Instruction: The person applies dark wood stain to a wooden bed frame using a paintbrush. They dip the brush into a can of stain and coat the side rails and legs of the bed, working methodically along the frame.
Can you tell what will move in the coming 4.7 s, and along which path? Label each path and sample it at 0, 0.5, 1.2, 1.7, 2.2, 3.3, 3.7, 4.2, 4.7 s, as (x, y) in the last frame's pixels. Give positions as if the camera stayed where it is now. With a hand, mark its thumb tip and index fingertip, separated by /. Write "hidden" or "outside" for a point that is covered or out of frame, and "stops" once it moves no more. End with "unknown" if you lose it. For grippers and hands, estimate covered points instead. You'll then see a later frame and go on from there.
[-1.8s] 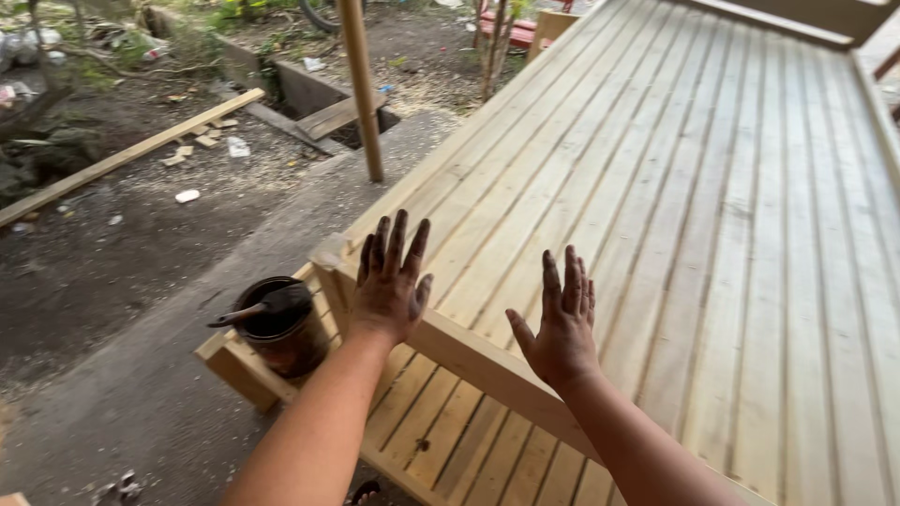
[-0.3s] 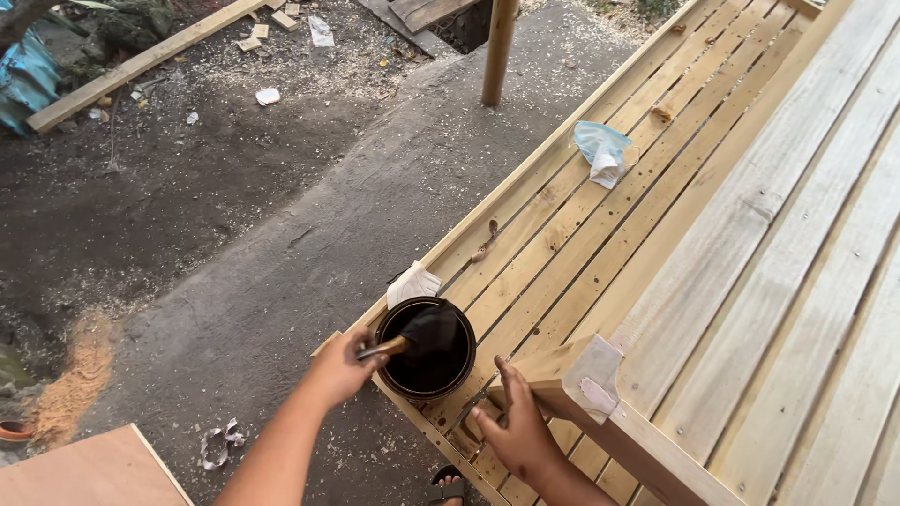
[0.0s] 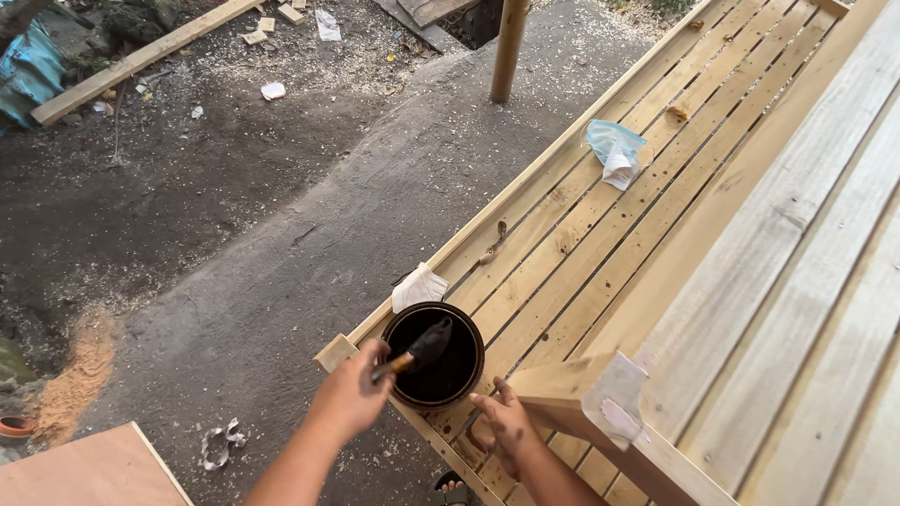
dark can of wood stain: (433, 357) (427, 355) (467, 179) outside outside outside outside outside outside
paintbrush wrapped in black cloth: (411, 357) (423, 366) (496, 206) outside outside outside outside outside outside
left hand: (388, 380)/(388, 360) (413, 384)/(406, 368) (490, 204)/(501, 188) outside outside outside outside outside outside
right hand: (473, 396)/(500, 381) (453, 378)/(479, 359) (501, 241)/(536, 211) outside outside outside outside outside outside

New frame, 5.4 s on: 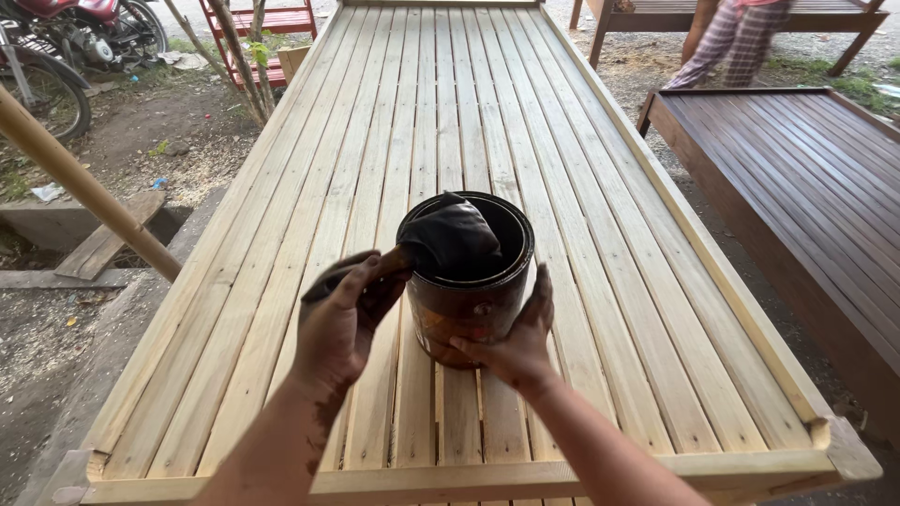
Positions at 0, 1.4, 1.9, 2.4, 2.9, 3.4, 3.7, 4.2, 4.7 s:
paintbrush wrapped in black cloth: (408, 256) (805, 475) (847, 469) (840, 470) (837, 429) (860, 450) (876, 491) (836, 467) (834, 469)
left hand: (368, 265)/(377, 257) outside/(789, 468) outside/(832, 460) outside/(825, 467) (828, 464)/(825, 432) (809, 481)/(848, 450) outside/(860, 491) (858, 463)/(844, 445) (856, 472)/(850, 461)
right hand: (460, 337)/(548, 268) (809, 481)/(772, 466) outside (877, 495)/(840, 489) (886, 502)/(854, 500) (870, 498)/(844, 495) outside outside outside/(817, 469)

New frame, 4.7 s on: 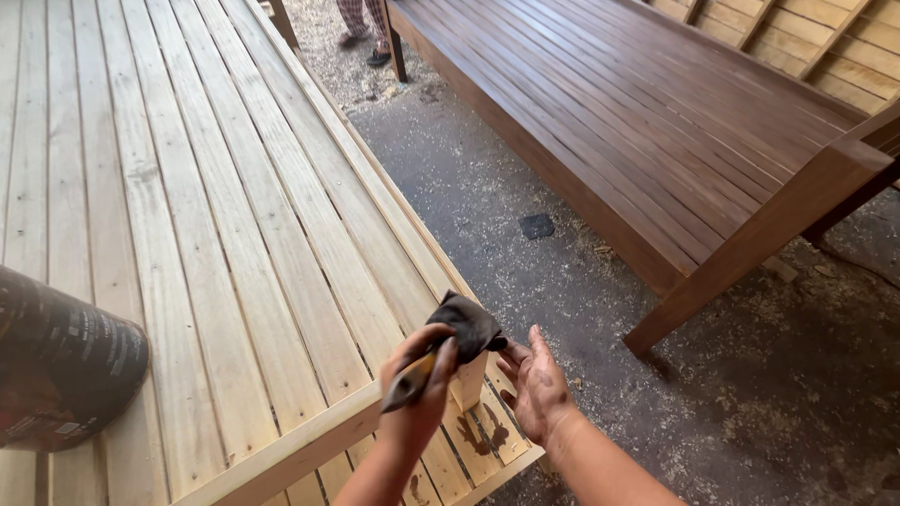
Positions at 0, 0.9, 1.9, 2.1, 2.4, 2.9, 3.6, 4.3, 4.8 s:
paintbrush wrapped in black cloth: (440, 351) (279, 376) (98, 291) (110, 291) (51, 281) outside outside (23, 355) (386, 340)
left hand: (453, 346)/(454, 336) (295, 385)/(291, 353) (93, 311)/(117, 287) (109, 317)/(128, 298) (61, 303)/(78, 280) outside outside outside (369, 333)/(390, 323)
right hand: (538, 329)/(488, 335) (496, 314)/(510, 292) (256, 351)/(265, 334) (255, 349)/(265, 334) (234, 350)/(247, 334) (219, 354)/(234, 342) (274, 361)/(282, 348) (406, 358)/(411, 348) (555, 327)/(517, 325)

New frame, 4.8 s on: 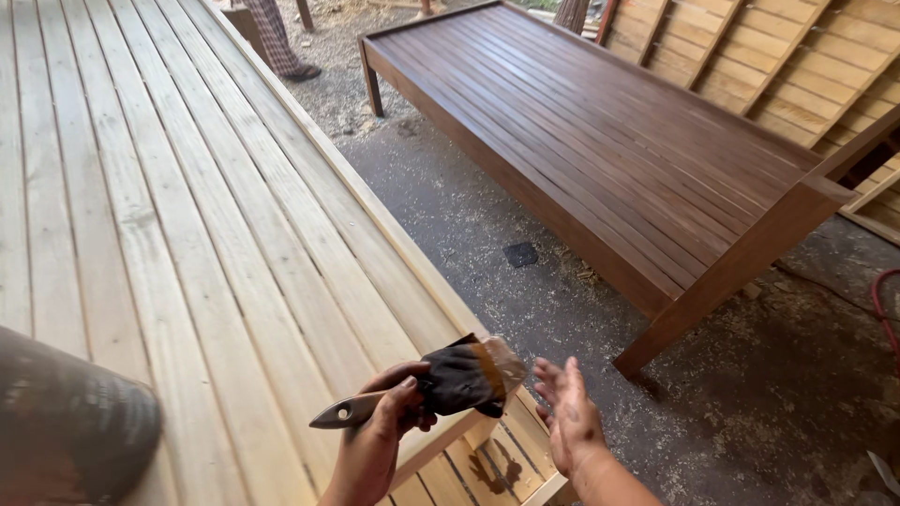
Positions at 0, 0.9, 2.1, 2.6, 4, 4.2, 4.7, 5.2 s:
paintbrush wrapped in black cloth: (422, 388) (409, 436) (449, 412) (447, 391) (440, 389) (447, 378) stops
left hand: (406, 383)/(423, 371) (428, 429)/(426, 416) (467, 408)/(470, 396) (464, 389)/(466, 380) (459, 383)/(460, 376) (469, 375)/(469, 362) stops
right hand: (575, 362)/(535, 361) (544, 359)/(499, 380) (544, 363)/(499, 386) stops

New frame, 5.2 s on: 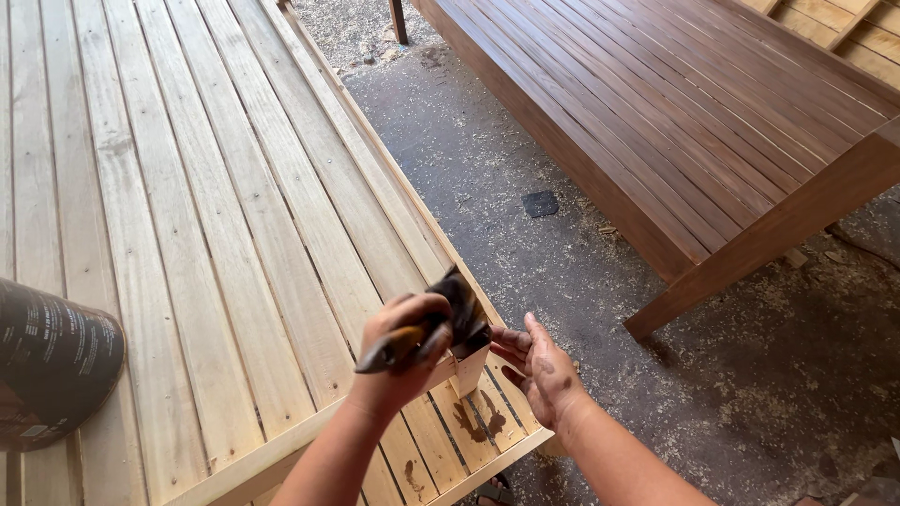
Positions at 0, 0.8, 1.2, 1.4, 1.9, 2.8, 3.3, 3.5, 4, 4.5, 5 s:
paintbrush wrapped in black cloth: (426, 326) (424, 331) (410, 347) (383, 347) (414, 359) (420, 340) (413, 354) (371, 384) (400, 365) (400, 369) (404, 354)
left hand: (446, 326)/(449, 312) (444, 328)/(446, 314) (423, 344)/(424, 329) (415, 340)/(415, 326) (431, 354)/(434, 343) (444, 337)/(447, 322) (433, 352)/(434, 341) (388, 384)/(389, 371) (415, 364)/(412, 349) (415, 365)/(417, 352) (426, 351)/(432, 341)
right hand: (535, 316)/(489, 334) (533, 317)/(488, 334) (532, 317)/(490, 334) (532, 317)/(490, 333) (530, 315)/(489, 333) (533, 318)/(491, 335) (530, 329)/(495, 337) (520, 339)/(492, 342) (527, 370)/(500, 368) (529, 365)/(502, 366) (524, 357)/(497, 359)

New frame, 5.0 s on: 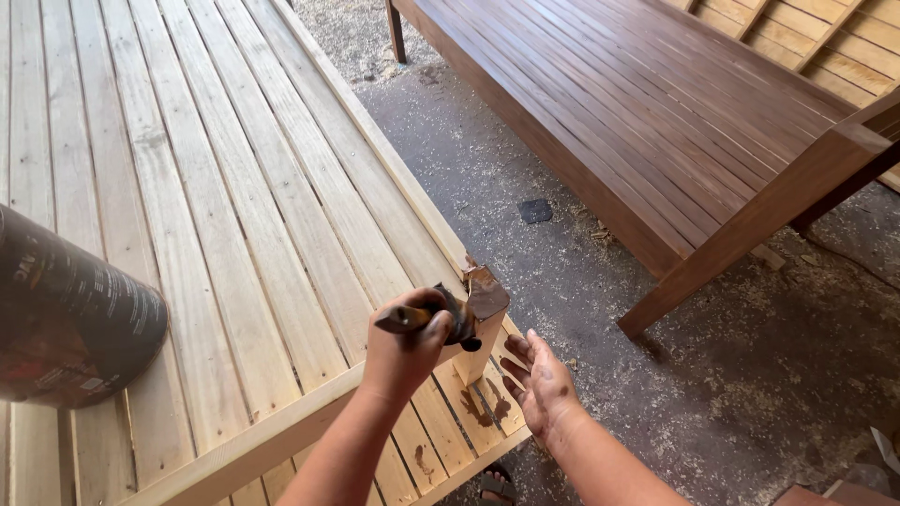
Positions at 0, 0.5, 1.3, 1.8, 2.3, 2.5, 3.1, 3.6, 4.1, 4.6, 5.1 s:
dark can of wood stain: (67, 312) (67, 312) (67, 312) (67, 312) (67, 312) outside outside (454, 439) outside outside (527, 483)
paintbrush wrapped in black cloth: (429, 319) (401, 344) (363, 361) (312, 377) outside outside outside (410, 461) (584, 431) outside outside
left hand: (450, 316)/(454, 307) (418, 343)/(424, 336) (391, 354)/(398, 344) (338, 366)/(340, 346) outside outside outside outside/(443, 477) (603, 481)/(592, 460) outside outside/(378, 492)
right hand: (533, 333)/(506, 338) (499, 334)/(480, 343) (500, 329)/(489, 329) (451, 271)/(452, 260) (36, 287)/(114, 305) (12, 287)/(80, 321) (124, 365)/(101, 364) outside outside outside outside

